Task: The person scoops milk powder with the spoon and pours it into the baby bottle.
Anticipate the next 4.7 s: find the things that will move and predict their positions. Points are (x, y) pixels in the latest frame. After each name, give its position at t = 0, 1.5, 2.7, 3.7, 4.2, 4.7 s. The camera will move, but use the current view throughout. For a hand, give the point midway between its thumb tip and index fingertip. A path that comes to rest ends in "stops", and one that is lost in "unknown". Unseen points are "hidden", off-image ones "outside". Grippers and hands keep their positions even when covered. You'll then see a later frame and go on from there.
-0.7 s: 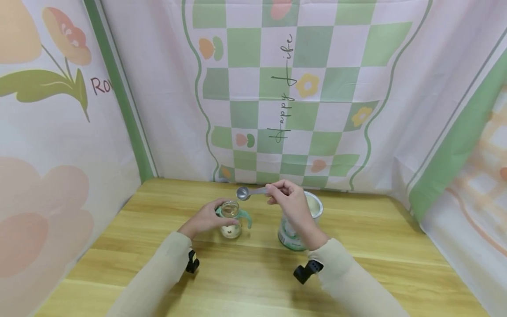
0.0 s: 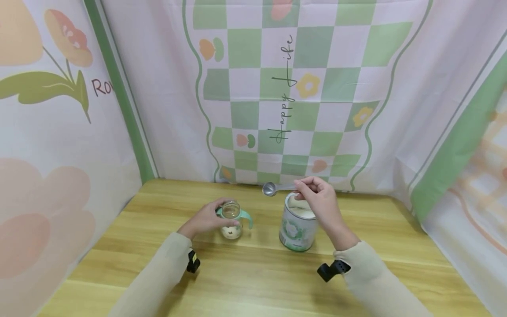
metal measuring spoon: (278, 188) (312, 197) (310, 206) (308, 208) stops
left hand: (247, 211) (276, 198) (306, 205) (314, 206) stops
right hand: (306, 183) (337, 191) (325, 200) (322, 206) (318, 211) (317, 210)

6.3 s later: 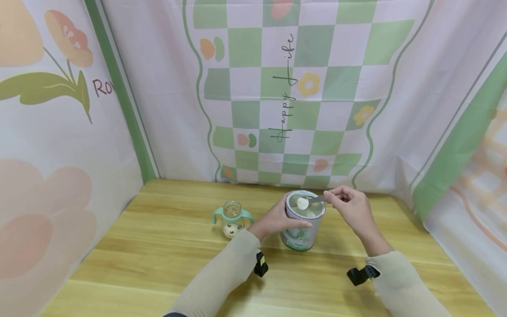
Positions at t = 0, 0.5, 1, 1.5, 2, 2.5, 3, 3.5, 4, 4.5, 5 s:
metal measuring spoon: (311, 201) (315, 201) (318, 203) (318, 202) (317, 199) (313, 194) (303, 191) (286, 191) (268, 190) (256, 193) (246, 195)
left hand: (316, 206) (315, 206) (315, 206) (315, 206) (314, 205) (306, 200) (292, 195) (276, 193) (256, 201) (247, 209) (247, 212)
right hand: (337, 195) (342, 195) (346, 198) (346, 195) (344, 192) (341, 188) (331, 186) (314, 184) (296, 183) (283, 185) (271, 187)

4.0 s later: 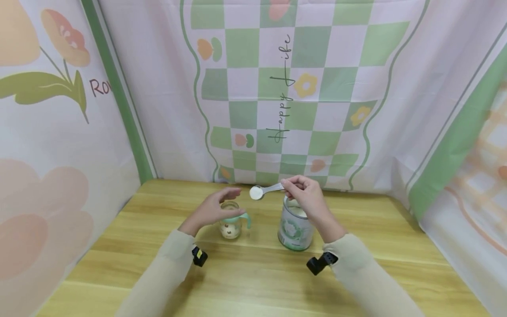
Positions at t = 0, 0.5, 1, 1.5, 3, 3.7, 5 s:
metal measuring spoon: (265, 190) (253, 193) (243, 195) (239, 198) (237, 208) (235, 209) (239, 201)
left hand: (253, 201) (244, 210) stops
right hand: (293, 183) (280, 185) (268, 187) (262, 190) (254, 211) (254, 215) (261, 199)

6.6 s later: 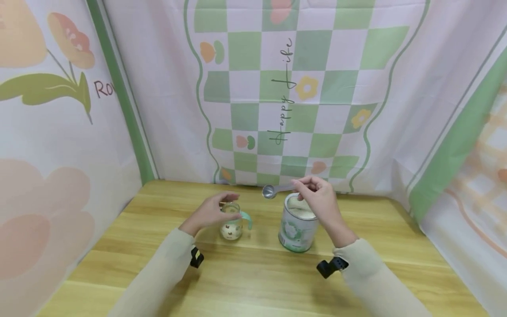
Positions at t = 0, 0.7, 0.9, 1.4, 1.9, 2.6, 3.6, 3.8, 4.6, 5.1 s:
metal measuring spoon: (278, 189) (304, 191) (309, 192) (312, 202) (310, 208) (308, 208) (298, 209) (296, 210) (301, 208) (304, 207)
left hand: (252, 206) (268, 200) (275, 201) (291, 206) (300, 209) (316, 209) stops
right hand: (305, 183) (331, 185) (335, 185) (336, 194) (329, 201) (323, 202) (310, 206) (308, 208) (315, 204) (323, 199)

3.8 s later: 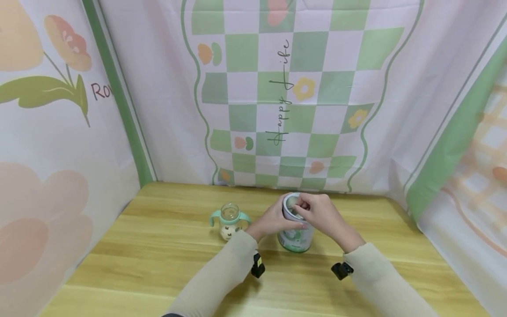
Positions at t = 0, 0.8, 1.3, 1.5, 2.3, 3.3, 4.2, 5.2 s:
metal measuring spoon: (295, 210) (300, 209) (302, 207) (303, 206) (307, 202) (310, 199) (304, 194) (287, 192)
left hand: (316, 211) (314, 209) (314, 209) (313, 209) (313, 209) (313, 208) (302, 202) (274, 192)
right hand: (306, 208) (313, 204) (322, 199) (326, 197) (334, 196) (337, 192) (332, 188) (315, 184)

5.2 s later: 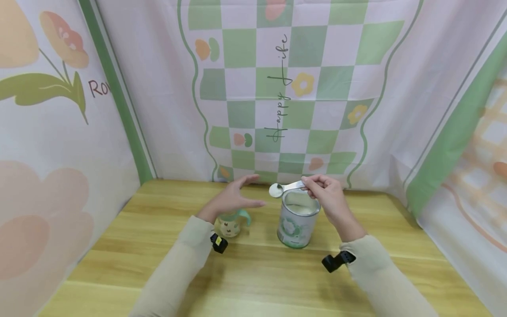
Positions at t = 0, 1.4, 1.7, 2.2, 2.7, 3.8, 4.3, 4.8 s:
metal measuring spoon: (285, 188) (249, 192) (245, 194) (241, 196) (237, 200) (234, 208) stops
left hand: (273, 189) (242, 207) stops
right hand: (314, 181) (275, 183) (270, 184) (263, 188) (257, 193) (248, 211) (251, 215) (252, 215)

